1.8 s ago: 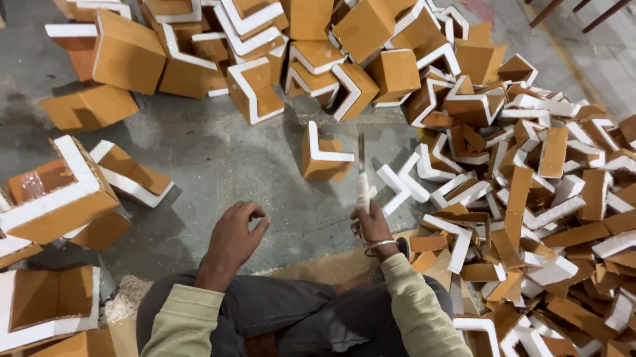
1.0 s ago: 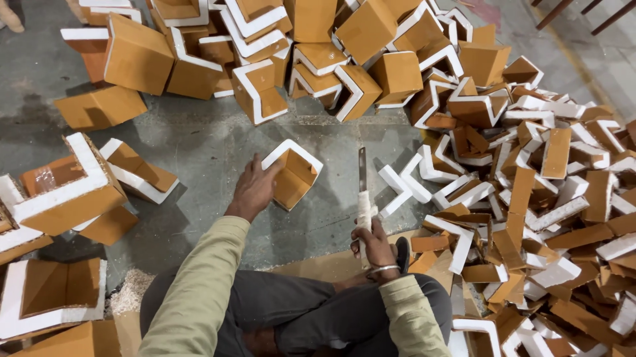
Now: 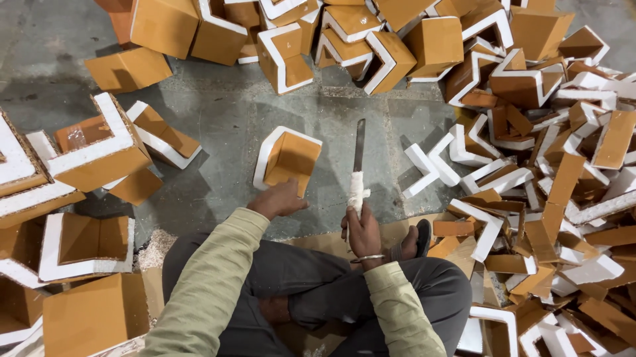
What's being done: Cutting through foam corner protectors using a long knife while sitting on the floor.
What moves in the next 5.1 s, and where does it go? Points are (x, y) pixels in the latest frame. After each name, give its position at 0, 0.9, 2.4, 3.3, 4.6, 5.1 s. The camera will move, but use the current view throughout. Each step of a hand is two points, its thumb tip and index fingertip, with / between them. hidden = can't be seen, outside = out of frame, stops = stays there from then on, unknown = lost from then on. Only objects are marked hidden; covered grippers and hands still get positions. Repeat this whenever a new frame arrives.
long knife with white wrapped handle: (357, 178) (356, 182) (326, 187) (325, 190) (282, 219) (304, 206)
brown cardboard and white foam corner protector: (288, 161) (307, 177) (309, 183) (310, 184) (266, 202) (292, 192)
left hand: (306, 204)/(292, 187) (286, 202)/(274, 209) (310, 172)/(297, 144) (301, 169)/(301, 163) (266, 187)/(259, 181) (281, 174)/(283, 169)
right hand: (349, 206)/(347, 211) (349, 209)/(346, 211) (329, 220)/(338, 219) (330, 227)/(340, 215) (338, 202)/(337, 185) (309, 236)/(319, 224)

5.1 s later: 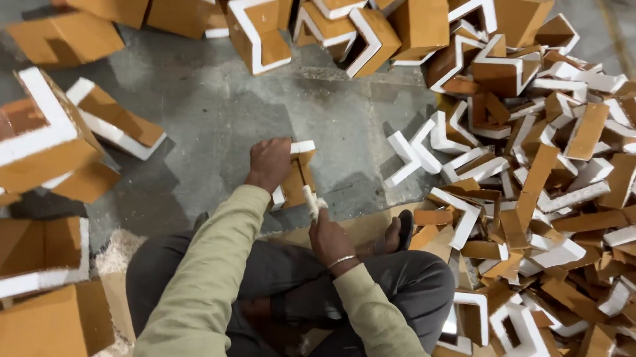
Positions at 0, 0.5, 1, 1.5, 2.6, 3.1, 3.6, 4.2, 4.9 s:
long knife with white wrapped handle: (307, 188) (296, 156) (305, 183) (303, 187) (304, 194) (307, 195) (307, 193) (306, 189) (304, 184)
brown cardboard and white foam corner protector: (293, 174) (291, 165) (291, 163) (288, 162) (287, 163) (287, 159) (287, 158) (281, 154) (281, 153)
left hand: (284, 154)/(286, 149) (285, 158)/(282, 135) (277, 150)/(281, 145) (277, 148)/(278, 142) (271, 151)/(270, 144) (276, 148)/(270, 136) (276, 145)/(271, 134) (271, 146)/(262, 129) (271, 146)/(266, 129)
right hand: (313, 220)/(323, 208) (303, 184)/(309, 179) (313, 213)/(321, 208) (312, 219)/(320, 215) (311, 227)/(323, 221) (314, 228)/(324, 223) (313, 225)/(323, 221) (313, 223)/(323, 215) (309, 216)/(319, 208)

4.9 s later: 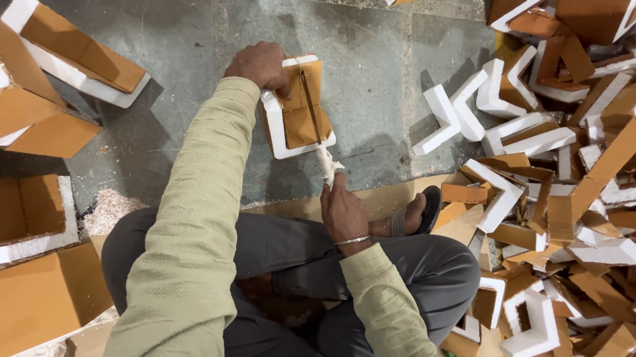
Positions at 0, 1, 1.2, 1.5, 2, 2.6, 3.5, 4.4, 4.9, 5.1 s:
long knife with white wrapped handle: (321, 148) (325, 161) (333, 162) (331, 149) (329, 153) (319, 143) (316, 128) (328, 163) (327, 178) (314, 137)
brown cardboard and white foam corner protector: (296, 107) (301, 108) (306, 113) (299, 104) (293, 100) (294, 96) (295, 93) (298, 114) (297, 106) (298, 106)
left hand: (284, 99)/(279, 75) (289, 93)/(280, 66) (316, 62)/(311, 54) (299, 137)/(295, 129) (297, 116)/(295, 113) (296, 113)/(297, 114) (301, 117)/(296, 110) (344, 108)/(313, 97) (336, 94)/(304, 83) (336, 94)/(304, 84)
right hand: (324, 186)/(336, 177) (331, 203)/(344, 195) (339, 206)/(354, 198) (335, 187)/(348, 182) (332, 195)/(346, 185) (323, 182)/(338, 165) (315, 154)/(325, 146) (335, 202)/(347, 194) (336, 218)/(347, 202) (321, 173)/(330, 169)

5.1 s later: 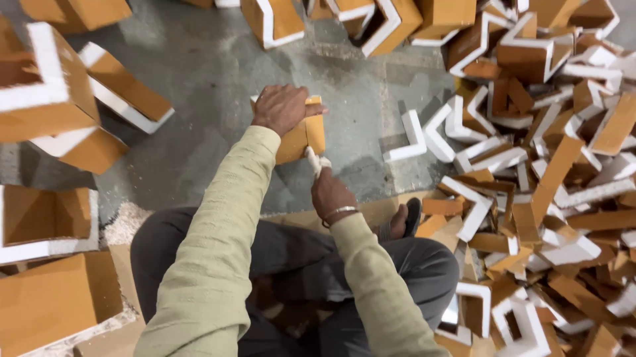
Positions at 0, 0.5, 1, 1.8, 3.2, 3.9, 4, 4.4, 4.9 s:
long knife with white wrapped handle: (310, 152) (311, 153) (314, 197) hidden (329, 159) (368, 134) (374, 128) (361, 163) (360, 161)
brown cardboard and white foam corner protector: (295, 129) (296, 125) (274, 134) (402, 200) (10, 23) stops
brown cardboard and white foam corner protector: (272, 21) (272, 21) (272, 21) (272, 21) (272, 21) (317, 55) (319, 88) (307, 126) (307, 126)
left hand: (327, 114)/(301, 108) (324, 105)/(300, 100) (298, 110)/(284, 101) (455, 207)/(434, 172) (308, 45)/(301, 25) (300, 91)/(302, 79) (300, 125)/(301, 114) (296, 203)/(287, 191) (299, 213)/(279, 205)
right hand: (317, 182)/(324, 179) (320, 181)/(325, 177) (322, 225)/(327, 225) (302, 206)/(305, 195) (340, 188)/(346, 182) (363, 167)/(374, 162) (364, 163)/(375, 158) (358, 191)/(363, 166) (355, 193)/(361, 191)

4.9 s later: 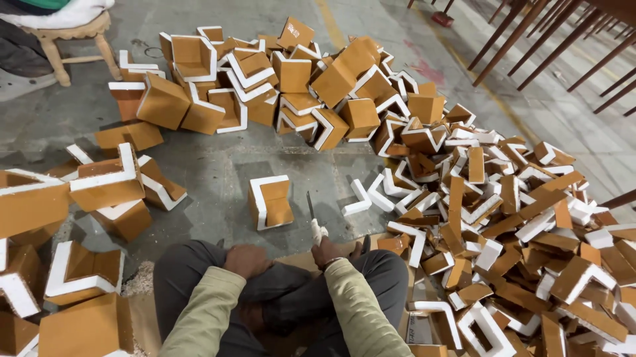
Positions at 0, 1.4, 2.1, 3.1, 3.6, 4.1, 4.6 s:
long knife with white wrapped handle: (314, 221) (290, 213) (288, 216) (282, 206) (284, 213) (275, 198) (273, 200)
left hand: (274, 262)/(258, 262) (270, 211)/(251, 191) (269, 212)/(249, 191) (264, 198)/(264, 196) (263, 199)/(262, 197) (266, 195)/(264, 195) (264, 201)/(262, 197)
right hand: (315, 245)/(320, 245) (294, 235)/(301, 228) (293, 238)/(300, 233) (289, 228)/(295, 220) (291, 234)/(297, 231) (285, 220)/(290, 215) (282, 216)/(286, 214)

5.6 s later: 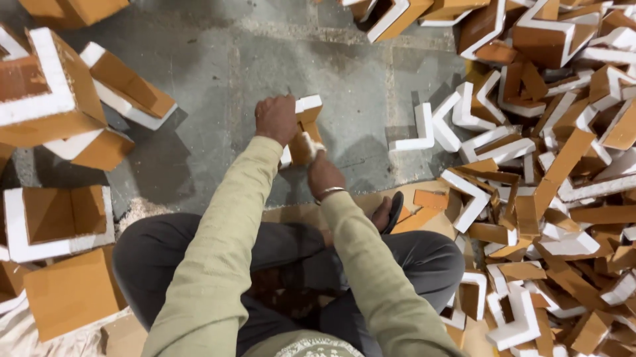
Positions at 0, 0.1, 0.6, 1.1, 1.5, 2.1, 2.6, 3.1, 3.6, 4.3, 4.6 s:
long knife with white wrapped handle: (306, 136) (300, 126) (307, 149) (314, 167) (313, 167) (320, 178) (312, 160) (310, 165) (305, 138) (312, 172) (299, 134)
brown cardboard and white foam corner protector: (301, 131) (299, 130) (303, 132) (298, 131) (293, 128) (292, 125) (286, 119) (285, 116) (284, 110) stops
left hand: (289, 116)/(290, 109) (288, 117)/(288, 110) (288, 117)/(288, 112) (283, 113)/(283, 104) (286, 116)/(279, 103) (284, 118)/(277, 105) (287, 148)/(286, 133) (287, 128)/(287, 127) (295, 130)/(289, 126) stops
right hand: (313, 160)/(320, 158) (311, 156)/(316, 151) (315, 176)/(321, 172) (319, 198)/(328, 189) (318, 197)/(327, 187) (325, 213)/(336, 204) (316, 195)/(326, 188) (315, 199)/(325, 190) (311, 174)/(321, 166) (318, 200)/(327, 186) (304, 155)/(311, 154)

